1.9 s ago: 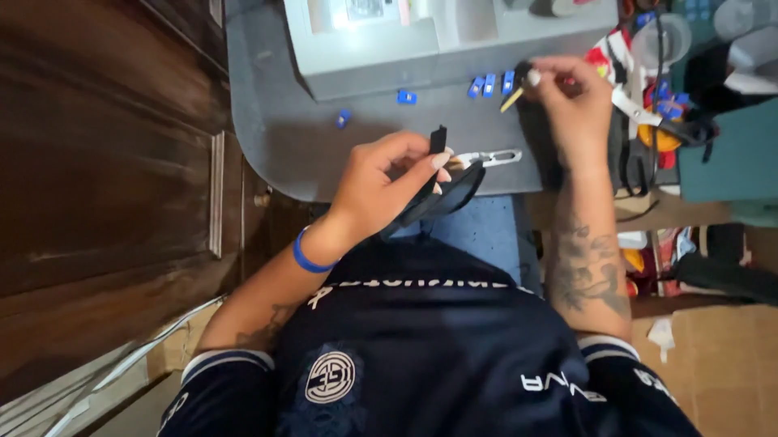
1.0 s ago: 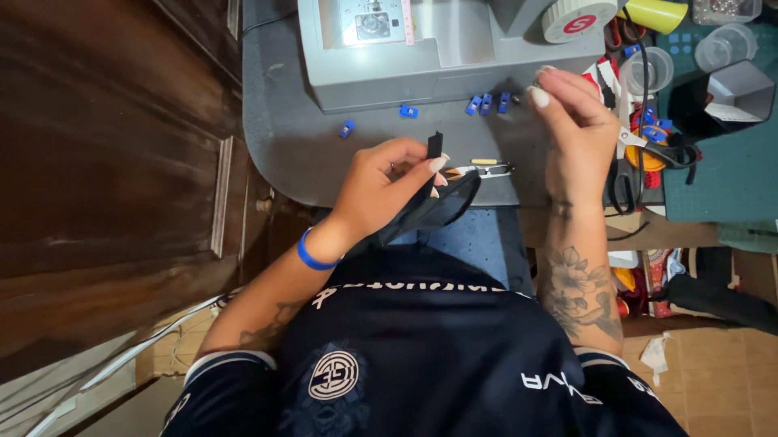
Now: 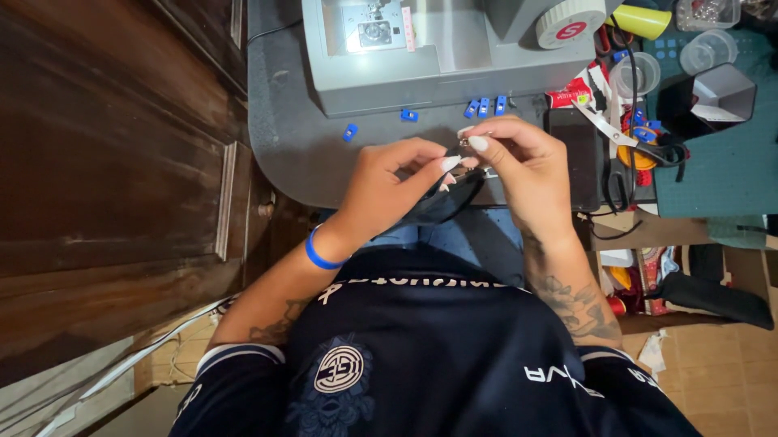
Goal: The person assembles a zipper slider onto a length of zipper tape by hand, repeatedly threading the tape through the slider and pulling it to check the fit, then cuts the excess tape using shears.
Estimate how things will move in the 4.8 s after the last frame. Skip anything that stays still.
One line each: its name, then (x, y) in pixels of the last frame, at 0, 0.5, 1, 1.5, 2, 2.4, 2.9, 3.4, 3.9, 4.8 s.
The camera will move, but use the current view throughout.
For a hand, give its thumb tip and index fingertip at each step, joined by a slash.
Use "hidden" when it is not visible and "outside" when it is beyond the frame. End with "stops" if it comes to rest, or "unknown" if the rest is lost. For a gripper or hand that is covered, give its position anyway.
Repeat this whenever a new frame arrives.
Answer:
black pouch with zipper tape: (442, 202) (444, 198) (442, 199) (441, 201) (441, 205) (436, 206) (419, 204) (416, 203) (421, 205) (435, 219)
metal zipper slider: (464, 142) (460, 146) (471, 147) (462, 156) (461, 163) (455, 165) (439, 152) (436, 166) (433, 180) (436, 165)
left hand: (448, 163)/(454, 153) (447, 164)/(449, 158) (446, 167)/(450, 159) (448, 170)/(450, 164) (445, 175)/(452, 174) (439, 168)/(447, 166) (430, 150)/(437, 147) (431, 145)/(432, 143) (436, 151)/(438, 147) (425, 140)/(428, 139)
right hand: (472, 137)/(472, 130) (466, 147)/(471, 136) (480, 146)/(479, 133) (467, 153)/(473, 141) (457, 162)/(463, 152) (461, 162)/(459, 158) (452, 172)/(440, 168) (447, 180)/(440, 174) (445, 183)/(445, 178) (462, 172)/(476, 161)

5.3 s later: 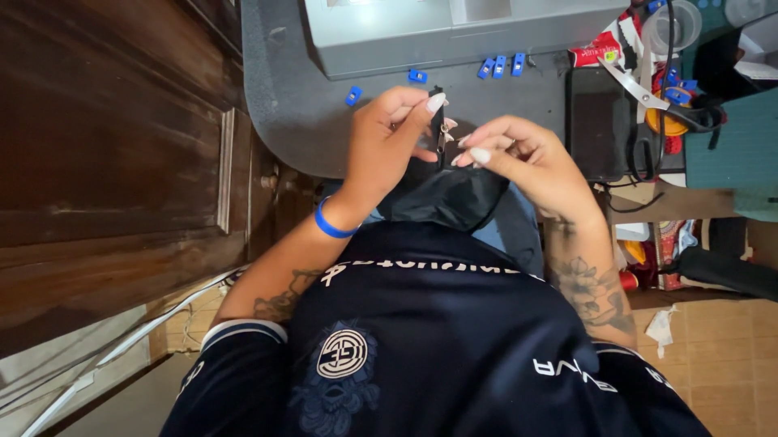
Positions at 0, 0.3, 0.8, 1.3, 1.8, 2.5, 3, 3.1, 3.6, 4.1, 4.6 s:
metal zipper slider: (445, 129) (450, 137) (448, 142) (459, 136) (456, 120) (465, 128) (461, 125) (458, 127) (458, 132) (458, 138) (468, 140)
left hand: (432, 102)/(436, 101) (442, 111)/(447, 108) (438, 123)/(443, 117) (443, 114)/(449, 111) (447, 94)/(445, 99) (457, 124)/(459, 94) (456, 111)/(450, 117) (459, 114)/(449, 121) (455, 120)/(455, 125) (456, 123)/(456, 127) (461, 130)/(462, 135)
right hand: (472, 153)/(465, 138) (457, 188)/(449, 171) (465, 173)/(453, 176) (482, 167)/(464, 166) (472, 127)/(488, 125) (475, 126)/(484, 125) (475, 124)/(485, 123) (473, 127)/(483, 126) (480, 132)/(491, 135) (464, 149)/(474, 141) (459, 146)/(472, 143)

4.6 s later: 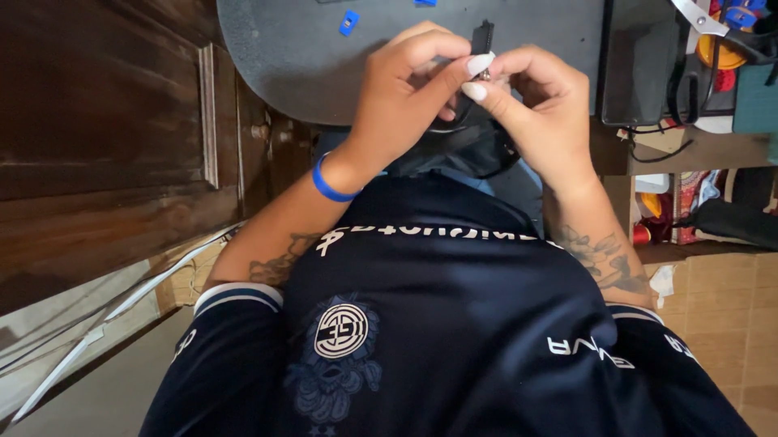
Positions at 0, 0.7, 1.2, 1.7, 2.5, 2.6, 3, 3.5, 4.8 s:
black pouch with zipper tape: (459, 146) (456, 143) (472, 148) (502, 156) (455, 133) (457, 127) (456, 118) stops
metal zipper slider: (483, 75) (477, 66) (478, 67) (486, 76) (472, 35) (471, 30) (481, 28) (474, 31) (473, 27)
left hand: (474, 62)/(475, 69) (465, 52)/(465, 61) (470, 55)/(469, 64) (471, 58)/(472, 65) (460, 7)/(456, 21) (454, 6)/(456, 11) (468, 22)/(470, 23) (466, 13)/(472, 11) (468, 7)/(473, 6)
right hand: (470, 85)/(486, 80) (462, 131)/(467, 111) (506, 118)/(490, 104) (509, 101)/(499, 90) (486, 48)/(497, 40) (491, 45)/(493, 31) (498, 21)/(504, 24) (489, 31)/(494, 30) (491, 25)/(493, 26)

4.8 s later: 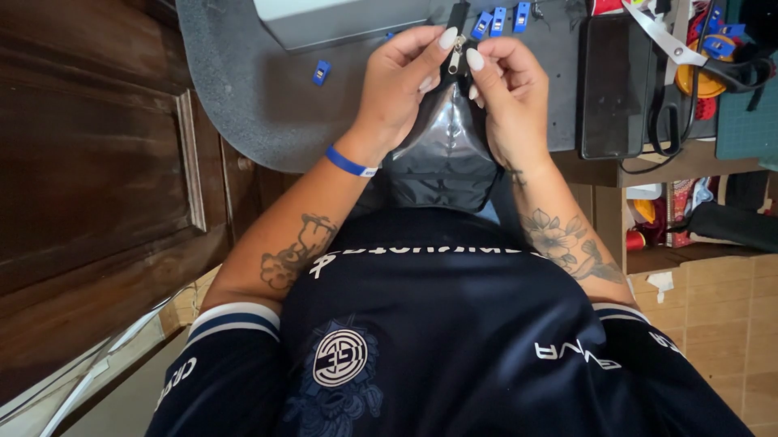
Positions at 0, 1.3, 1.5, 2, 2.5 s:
black pouch with zipper tape: (445, 151) (443, 153) (443, 151) (440, 158) (442, 167)
metal zipper slider: (456, 57) (460, 48) (460, 42) (460, 43) (476, 58)
left hand: (449, 39)/(455, 35) (458, 30)/(454, 24) (458, 27)/(454, 22) (454, 33)/(448, 25) (470, 43)/(465, 37)
right hand: (474, 57)/(476, 56) (474, 40)/(481, 36) (473, 37)/(480, 35) (477, 39)/(482, 41) (490, 47)/(501, 43)

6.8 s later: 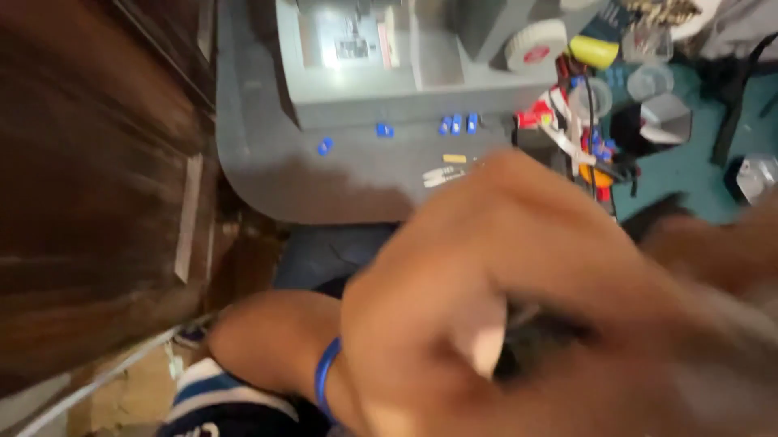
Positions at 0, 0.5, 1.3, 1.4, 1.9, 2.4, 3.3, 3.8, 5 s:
black pouch with zipper tape: hidden (507, 289) (482, 268) (478, 263) (463, 243) (493, 148) (481, 199) (475, 229) (445, 182)
metal zipper slider: hidden hidden (556, 189) (547, 188) (529, 188) (531, 189) (534, 192) (540, 170) (493, 107)

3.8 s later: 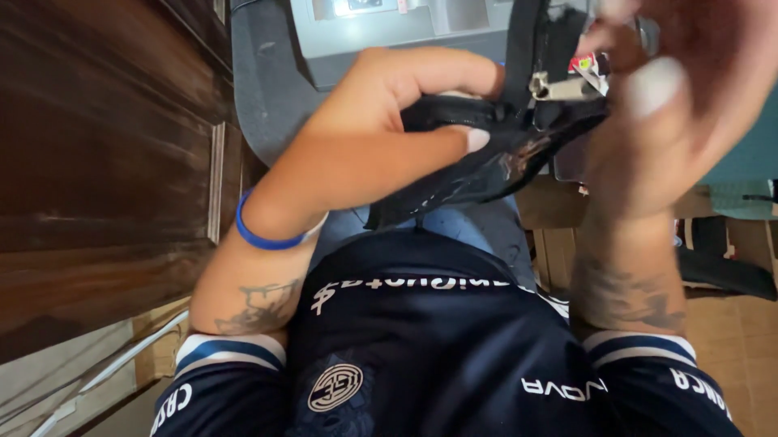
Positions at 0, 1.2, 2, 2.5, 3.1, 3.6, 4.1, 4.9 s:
black pouch with zipper tape: (486, 158) (456, 112) (461, 75) (485, 137) (482, 179) (490, 180) (476, 156) (460, 178)
metal zipper slider: (557, 87) (507, 20) (513, 92) (516, 123) (521, 156) (525, 158) (496, 138) hidden
left hand: (480, 131)/(513, 97) outside/(451, 6) (488, 99)/(481, 32) (435, 162)/(468, 128) (426, 206)/(457, 177) (439, 191)/(461, 173) (419, 163)/(469, 140) (421, 174)/(463, 146)
right hand: (592, 109)/(598, 29) (536, 47)/(541, 31) (432, 133)/(491, 56) (477, 145)/(489, 118) (542, 119)/(546, 126) (554, 127)/(550, 131) (539, 140)/(612, 113) (466, 151)/(472, 156)

